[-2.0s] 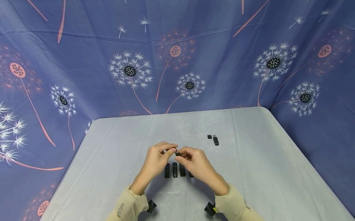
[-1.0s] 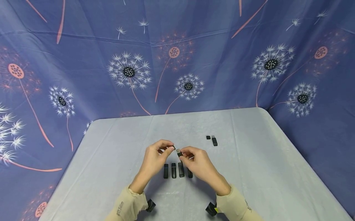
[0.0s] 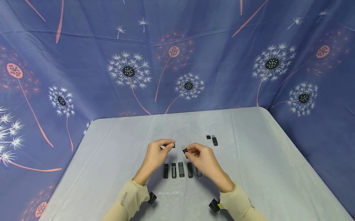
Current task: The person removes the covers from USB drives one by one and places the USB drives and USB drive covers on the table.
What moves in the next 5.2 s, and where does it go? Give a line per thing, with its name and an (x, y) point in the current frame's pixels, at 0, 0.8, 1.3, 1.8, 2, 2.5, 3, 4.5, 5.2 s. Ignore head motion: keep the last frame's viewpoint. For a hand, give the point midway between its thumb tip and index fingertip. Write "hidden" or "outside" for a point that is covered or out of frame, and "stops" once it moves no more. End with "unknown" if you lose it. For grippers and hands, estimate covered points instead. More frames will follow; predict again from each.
black USB drive: (185, 151) (193, 148) (198, 146) (201, 146) (203, 145) (204, 145) stops
black USB cover: (174, 145) (182, 142) (190, 141) (195, 141) (196, 141) (197, 143) (196, 143) (195, 142) (196, 140)
left hand: (178, 144) (187, 141) (195, 140) (200, 140) (201, 140) (202, 141) (201, 142) (200, 140) (201, 138)
right hand: (189, 153) (197, 150) (201, 148) (205, 147) (206, 147) (209, 146) (209, 145) stops

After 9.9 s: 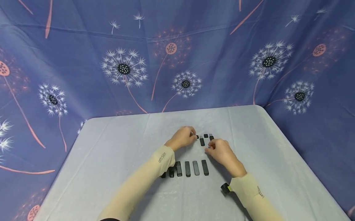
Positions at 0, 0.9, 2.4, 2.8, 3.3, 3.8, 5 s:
left hand: (200, 136) (194, 147) (164, 160) (163, 163) (164, 165) (165, 166) (166, 163)
right hand: (211, 149) (204, 159) (182, 164) (175, 169) (168, 173) (165, 176) (168, 171)

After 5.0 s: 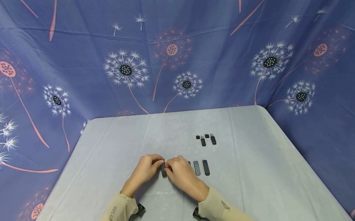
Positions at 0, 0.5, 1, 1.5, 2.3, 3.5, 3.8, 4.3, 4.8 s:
black USB drive with blue band: (164, 171) (171, 161) (175, 161) stops
black USB cover: (163, 164) (167, 159) (172, 158) (171, 158) (172, 157) (173, 156) (172, 157) (172, 156) (170, 154)
left hand: (167, 162) (170, 159) (176, 160) stops
right hand: (169, 170) (170, 165) (173, 166) (174, 166) (174, 165) (176, 165) (175, 165) stops

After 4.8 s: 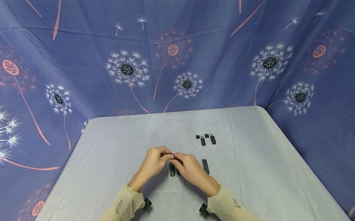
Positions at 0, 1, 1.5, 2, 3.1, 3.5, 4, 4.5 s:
left hand: (176, 157) (172, 149) (173, 150) stops
right hand: (173, 162) (177, 159) (178, 158) (180, 159) (182, 159) stops

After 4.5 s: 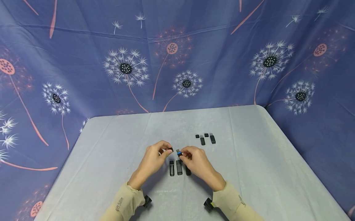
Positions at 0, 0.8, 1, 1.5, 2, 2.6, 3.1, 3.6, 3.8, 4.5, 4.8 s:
black USB drive with blue band: (180, 154) (182, 151) (183, 150) (186, 147) (188, 145) (190, 144) (190, 144) (190, 144) (190, 144) (192, 143) (193, 143)
black USB cover: (171, 150) (174, 148) (174, 148) (176, 149) (174, 149) (174, 148) (173, 149) (173, 150) (173, 150) (179, 144) (184, 140)
left hand: (175, 150) (177, 149) (178, 149) (179, 149) (179, 150) (178, 150) (177, 150) (177, 151) (177, 151) (183, 146) (188, 141)
right hand: (183, 157) (186, 153) (186, 151) (189, 149) (192, 145) (193, 144) (194, 146) (195, 151) stops

